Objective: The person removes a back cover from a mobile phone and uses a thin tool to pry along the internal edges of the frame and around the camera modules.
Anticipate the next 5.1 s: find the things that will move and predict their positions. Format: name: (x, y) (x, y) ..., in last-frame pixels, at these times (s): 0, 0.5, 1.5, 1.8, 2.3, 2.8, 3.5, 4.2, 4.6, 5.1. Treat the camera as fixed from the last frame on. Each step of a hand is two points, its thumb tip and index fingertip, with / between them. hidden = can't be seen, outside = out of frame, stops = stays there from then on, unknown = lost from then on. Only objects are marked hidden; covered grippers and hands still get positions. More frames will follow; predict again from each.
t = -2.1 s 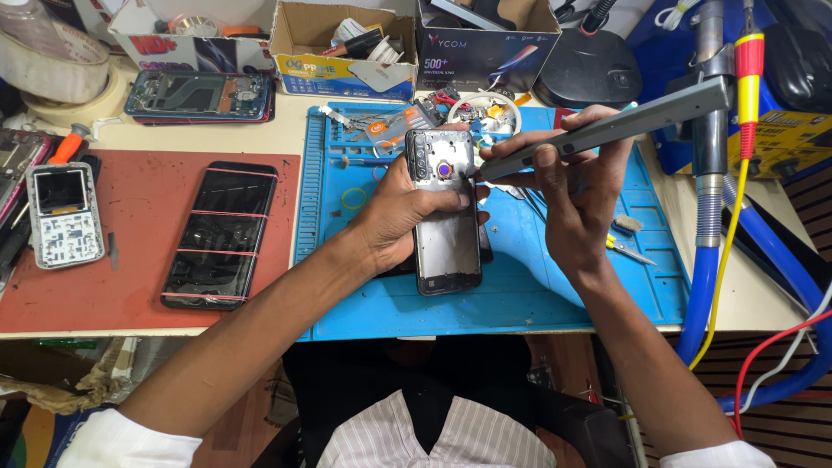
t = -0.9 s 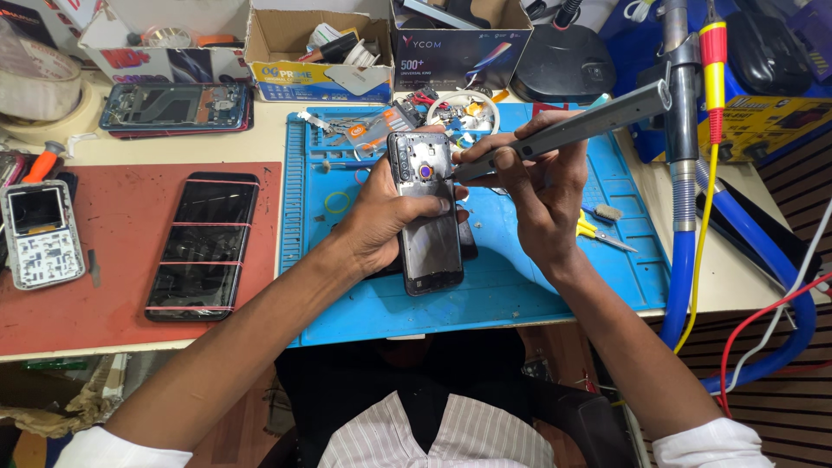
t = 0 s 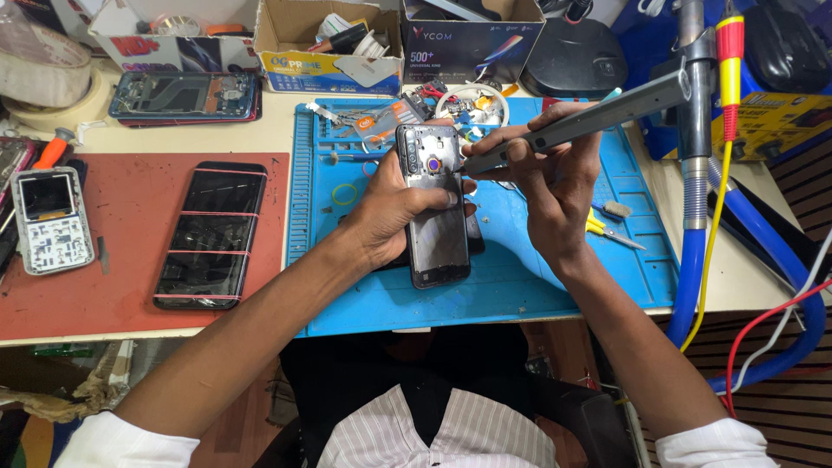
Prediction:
gray electric screwdriver: (575, 126) (577, 128) (587, 94) (492, 128) (496, 203) stops
black tweezers: hidden hidden (528, 195) (517, 178) (503, 158) (514, 139) (486, 143) (508, 163) (508, 175) (510, 178)
left hand: (454, 201)/(452, 127) (453, 201)/(450, 126) (453, 194)/(454, 139) (454, 189)/(461, 155) (453, 188)/(462, 158) (454, 190)/(464, 159) (453, 189)/(461, 159) (461, 190)/(473, 156) stops
right hand: (518, 141)/(542, 120) (517, 144)/(543, 120) (531, 122)/(550, 97) (493, 159)/(505, 143) (507, 174)/(516, 160) (519, 142)/(530, 142) (492, 155)/(501, 147) (499, 147)/(507, 147) (508, 135)/(504, 148) (488, 165)/(482, 147)

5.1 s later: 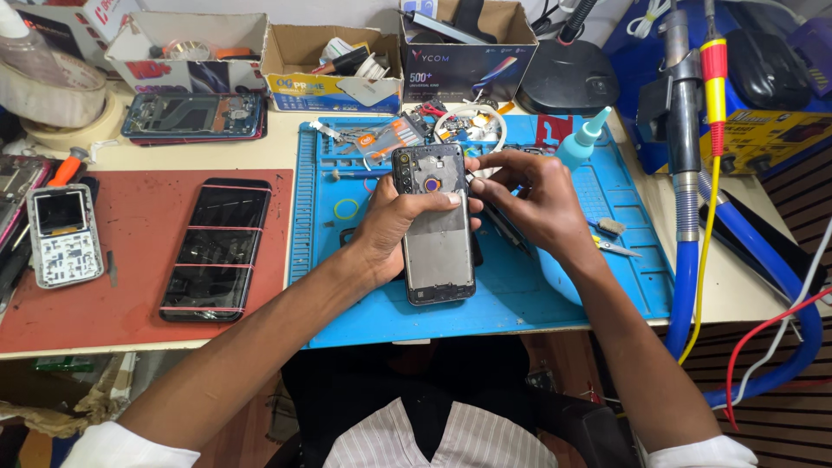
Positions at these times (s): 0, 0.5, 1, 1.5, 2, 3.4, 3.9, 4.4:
black tweezers: (504, 192) (522, 154) (539, 137) (549, 138) (530, 158) (518, 152) (527, 151) (564, 146)
right hand: (483, 181)/(477, 163) (521, 139)/(510, 137) (510, 150)/(523, 131) (508, 148)/(524, 135) (481, 174)/(496, 158) (485, 168)/(494, 160) (496, 161)/(502, 152) (521, 153)/(535, 139)

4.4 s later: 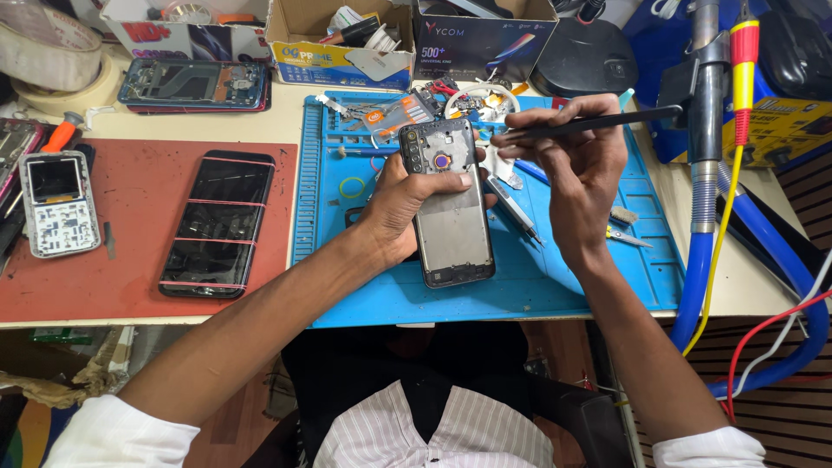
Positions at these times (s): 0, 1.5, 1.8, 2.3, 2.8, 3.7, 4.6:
phone with exposed back: (447, 203) (393, 152) (399, 158) (429, 184) (434, 189) stops
gray electric screwdriver: (504, 199) (504, 199) (504, 199) (504, 199) (504, 199) (487, 214) (491, 117)
black tweezers: (588, 125) (504, 213) (505, 187) (510, 150) (491, 164) (507, 180) (507, 180)
left hand: (465, 184)/(469, 150) (388, 117)/(408, 91) (392, 126)/(420, 98) (418, 160)/(451, 123) (377, 97)/(447, 100) (390, 103)/(455, 108) (386, 108)/(444, 104)
right hand: (541, 131)/(557, 116) (471, 208)/(459, 193) (477, 183)/(466, 169) (510, 152)/(512, 140) (485, 180)/(497, 174) (490, 172)/(496, 165) (521, 136)/(480, 143)

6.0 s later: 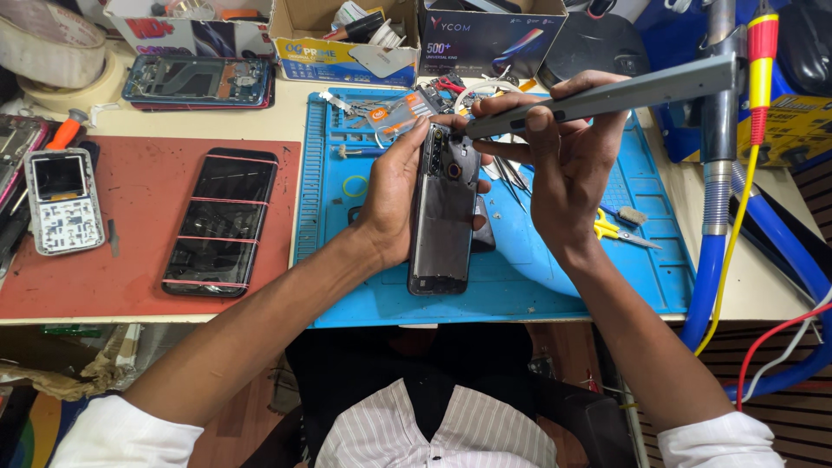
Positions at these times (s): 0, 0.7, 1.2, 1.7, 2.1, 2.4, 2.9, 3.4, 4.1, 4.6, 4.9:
gray electric screwdriver: (602, 100) (604, 93) (609, 91) (609, 93) (611, 90) (608, 95) (611, 94) (493, 124) (501, 158) (508, 189) (508, 189)
black tweezers: (510, 178) (510, 178) (510, 178) (510, 178) (510, 178) (510, 178) (510, 178) (502, 151) (495, 129) (577, 77) (581, 99)
left hand: (417, 118)/(466, 125) (424, 123)/(468, 130) (424, 120)/(470, 129) (425, 120)/(468, 132) (426, 121)/(469, 131) (425, 120)/(468, 131) (423, 122)/(469, 130) (420, 117)/(469, 132) (440, 135)/(479, 135) (464, 170)/(478, 139) (470, 172)/(481, 141)
right hand: (541, 109)/(563, 94) (544, 105)/(563, 93) (549, 104)/(562, 93) (549, 106)/(563, 94) (549, 106)/(563, 94) (544, 109)/(563, 97) (553, 107)/(574, 88) (496, 156)/(508, 132) (508, 149)/(519, 146) (568, 89)/(587, 62) (544, 109)/(554, 97)

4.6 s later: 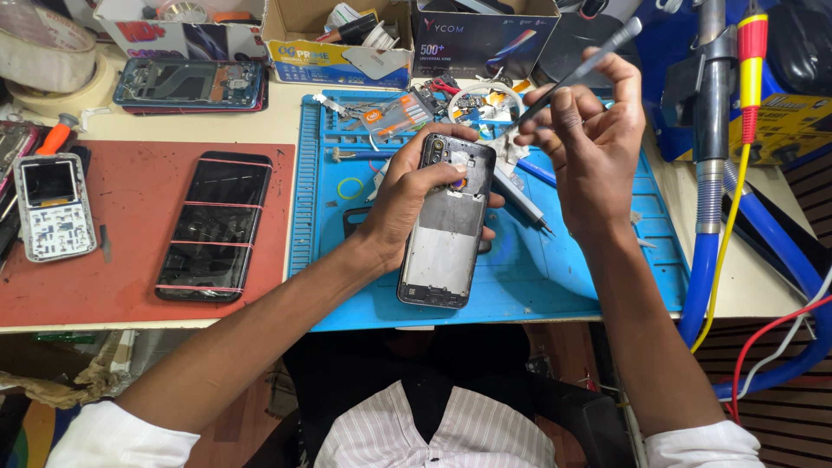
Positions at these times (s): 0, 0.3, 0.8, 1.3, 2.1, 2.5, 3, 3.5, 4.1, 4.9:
black tweezers: (572, 78) (576, 100) (553, 132) (540, 141) (556, 132) (555, 136) (551, 142) (545, 126) (559, 123) (563, 126)
left hand: (460, 171)/(474, 139) (466, 173)/(477, 141) (476, 178)/(478, 142) (473, 183)/(472, 143) (479, 186)/(477, 145) (476, 188)/(477, 145) stops
right hand: (563, 89)/(582, 61) (539, 109)/(550, 97) (513, 140)/(525, 122) (501, 146)/(515, 128) (514, 136)/(536, 125) (514, 138)/(533, 123) (515, 141)/(528, 133) (509, 135)/(520, 121) (520, 135)/(539, 116) (515, 129)/(544, 123)

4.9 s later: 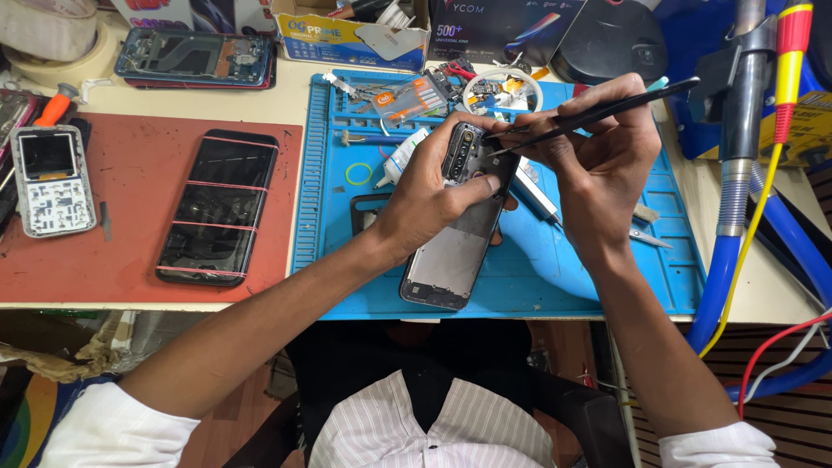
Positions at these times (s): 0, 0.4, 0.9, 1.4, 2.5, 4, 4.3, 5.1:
phone with exposed back: (458, 218) (457, 213) (458, 217) (459, 219) (463, 221) (418, 162) (433, 174) (452, 201)
black tweezers: (593, 116) (626, 75) (589, 110) (582, 109) (611, 152) (515, 214) (534, 186) (524, 171)
left hand: (493, 182)/(503, 132) (491, 178)/(501, 129) (493, 171)/(499, 135) (490, 154)/(493, 138) (489, 166)/(495, 136) (358, 57)/(434, 58) (371, 58)/(461, 77) (399, 79)/(495, 101)
right hand: (542, 117)/(574, 112) (567, 97)/(594, 71) (543, 110)/(576, 102) (539, 116)/(569, 102) (559, 115)/(547, 107) (479, 206)/(465, 192) (513, 168)/(493, 146) (539, 161)/(511, 127)

